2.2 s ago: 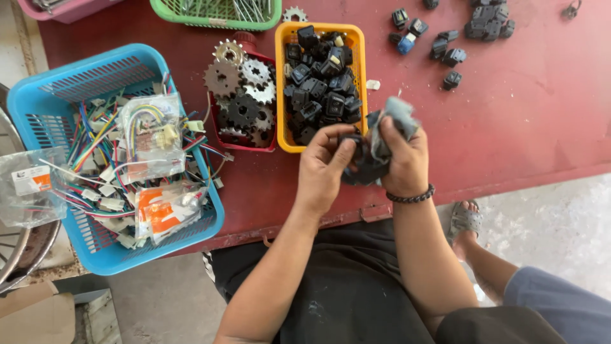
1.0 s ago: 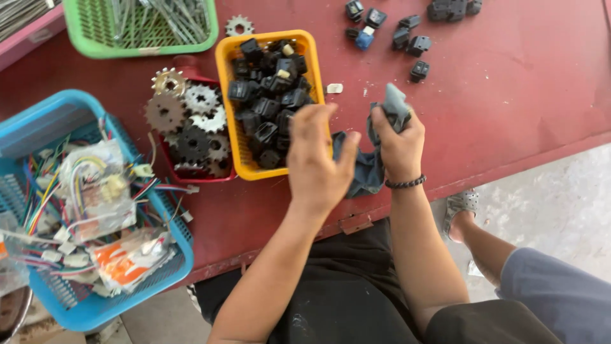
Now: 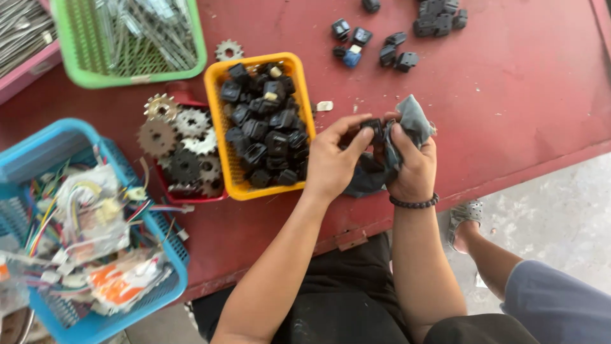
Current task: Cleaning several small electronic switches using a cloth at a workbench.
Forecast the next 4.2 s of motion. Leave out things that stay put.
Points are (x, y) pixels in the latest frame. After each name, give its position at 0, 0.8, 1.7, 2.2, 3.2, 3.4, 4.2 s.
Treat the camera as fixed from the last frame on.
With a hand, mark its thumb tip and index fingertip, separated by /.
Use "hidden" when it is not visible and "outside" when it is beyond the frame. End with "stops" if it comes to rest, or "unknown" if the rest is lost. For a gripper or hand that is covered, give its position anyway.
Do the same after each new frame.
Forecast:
grey-blue cloth: (393, 143) (295, 183) (336, 169) (385, 80) (300, 152) (280, 166) (279, 169)
small black switch: (372, 131) (273, 191) hidden hidden hidden hidden hidden
blue switch: (352, 56) (352, 56) (352, 56) (359, 69) (276, 153) (261, 163) (266, 173)
left hand: (370, 135)/(370, 119) (286, 194)/(279, 170) (303, 169)/(281, 146) (368, 86)/(358, 70) (277, 158)/(276, 142) (261, 171)/(260, 155) (266, 182)/(264, 166)
right hand: (396, 127)/(390, 116) (282, 179)/(272, 170) (343, 138)/(333, 134) (370, 83)/(373, 77) (301, 163)/(289, 129) (264, 176)/(259, 165) (263, 174)/(260, 170)

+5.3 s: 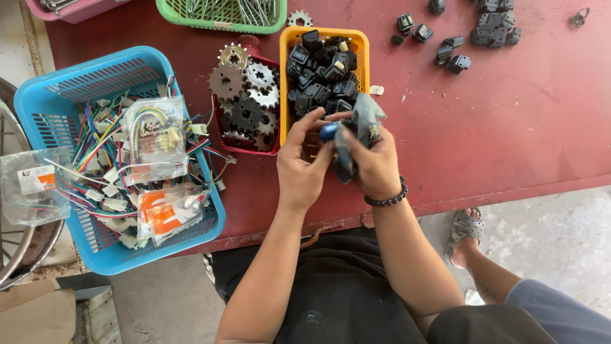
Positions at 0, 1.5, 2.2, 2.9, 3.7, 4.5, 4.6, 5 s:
grey-blue cloth: (360, 129) (403, 106) (432, 136) (409, 111) (362, 115) (355, 121) (353, 123) (361, 121)
blue switch: (329, 132) (344, 84) stops
small black switch: (444, 55) (444, 55) (443, 69) (386, 104) (342, 112) (333, 133) stops
left hand: (338, 142)/(324, 111) (390, 106)/(389, 97) (439, 80)/(440, 63) (383, 106)/(376, 102) (337, 112)/(339, 111) (345, 131)/(339, 103) (342, 134)/(340, 104) (341, 143)/(327, 107)
right hand: (334, 129)/(333, 124) (387, 92)/(388, 100) (447, 75)/(449, 76) (394, 112)/(394, 88) (356, 105)/(343, 131) (331, 115)/(331, 113) (335, 123)/(334, 118) (339, 132)/(341, 122)

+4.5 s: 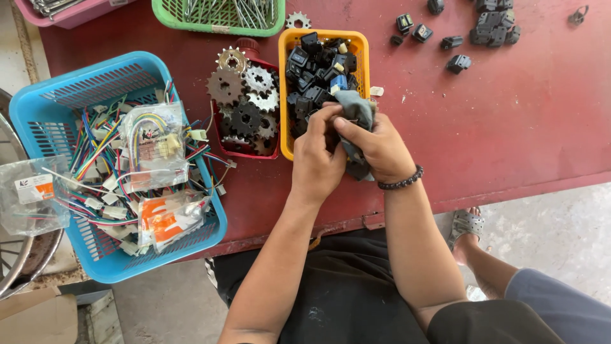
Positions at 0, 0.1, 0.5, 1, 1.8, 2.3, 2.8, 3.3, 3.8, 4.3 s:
grey-blue cloth: (355, 122) (353, 124) (361, 121) (426, 101) (415, 139) (443, 109) (372, 112) (357, 123) (357, 120) (345, 117)
small black switch: (333, 134) (331, 135) (332, 133) (361, 115) (401, 89) stops
small black switch: (458, 64) (458, 64) (458, 64) (458, 64) (467, 83) (394, 100) (349, 115) (337, 121) (321, 109) (327, 136)
left hand: (345, 132)/(338, 104) (342, 135)/(340, 105) (341, 144)/(327, 108) (418, 118)/(408, 98) (471, 93)/(470, 70) (392, 100)/(395, 82) (341, 116)/(344, 88) (331, 121)/(340, 98) (328, 120)/(323, 107) (346, 133)/(332, 129)
right hand: (331, 116)/(331, 114) (335, 124)/(334, 119) (339, 132)/(341, 122) (411, 86)/(406, 96) (492, 79)/(487, 72) (454, 97)/(449, 77) (380, 87)/(346, 97) (381, 84)/(345, 103) (363, 104)/(356, 116) (329, 121)/(329, 99)

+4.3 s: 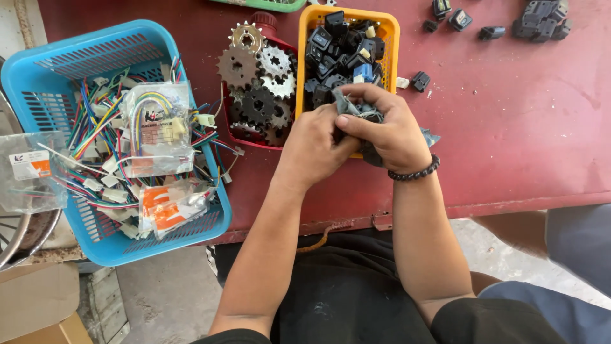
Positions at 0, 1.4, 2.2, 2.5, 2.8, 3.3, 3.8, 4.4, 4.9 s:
grey-blue cloth: (361, 113) (435, 133) (389, 123) (372, 133) (371, 136) (363, 127) (367, 135) (365, 138) (362, 139)
small black switch: (420, 81) (428, 95) (374, 112) (357, 114) (354, 117) (345, 112) (354, 115) (352, 115) (341, 112)
left hand: (361, 131)/(347, 126) (431, 106)/(418, 86) (361, 119)/(376, 97) (349, 126)/(356, 107) (353, 126)/(354, 109) (337, 117)/(343, 106) (350, 123)/(354, 111) (346, 122)/(352, 110) (322, 106)/(337, 112)
right hand: (344, 116)/(346, 91) (440, 99)/(435, 90) (394, 116)/(375, 94) (358, 120)/(355, 101) (352, 126)/(353, 110) (382, 99)/(348, 125) (370, 111)/(359, 117) (361, 124)/(360, 122) (343, 130)/(350, 98)

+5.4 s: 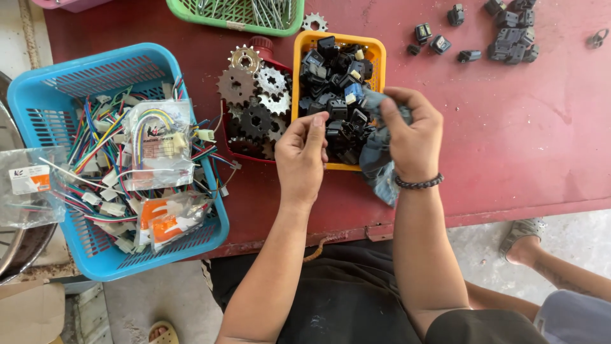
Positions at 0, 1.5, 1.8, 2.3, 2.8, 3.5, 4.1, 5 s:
grey-blue cloth: (380, 145) (416, 143) (374, 117) (359, 120) (354, 127) (353, 92) (326, 127) (350, 103)
brown metal sprocket: hidden (396, 118) hidden hidden hidden hidden (340, 115) hidden
left hand: (320, 121)/(329, 118) (386, 104)/(412, 83) (353, 108)/(387, 81) (357, 121)/(376, 110) (338, 90)/(378, 71) (348, 91)/(369, 84) (317, 94)/(351, 69) (315, 98)/(360, 70)
right hand: (386, 102)/(386, 93) (383, 136)/(399, 112) (384, 129)/(378, 105) (371, 119)/(366, 116) (371, 127)/(359, 121) (373, 97)/(366, 97) (348, 136)/(339, 117) (373, 107)/(373, 107)

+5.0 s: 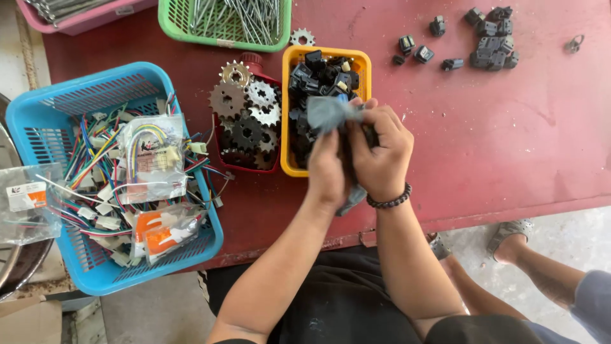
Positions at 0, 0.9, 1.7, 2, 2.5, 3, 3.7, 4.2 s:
grey-blue cloth: (332, 117) (322, 126) (363, 169) (350, 167) (356, 167) (404, 162) (425, 149) (358, 151)
black switch with pale markings: (406, 44) (406, 44) (406, 44) (406, 44) (406, 44) (406, 44) (442, 72) (339, 118)
left hand: (300, 113)/(341, 87) (286, 119)/(329, 97) (314, 128)/(305, 105) (337, 147)/(326, 126) (349, 116)/(343, 103) (417, 88)/(415, 81) (441, 87)/(449, 61) (347, 134)/(342, 105)
right hand: (354, 120)/(354, 120) (322, 158)/(325, 153) (389, 134)/(386, 131) (364, 143)/(366, 134) (374, 133)/(376, 119) (443, 101)/(446, 108) (469, 98)/(454, 102) (356, 135)/(355, 125)

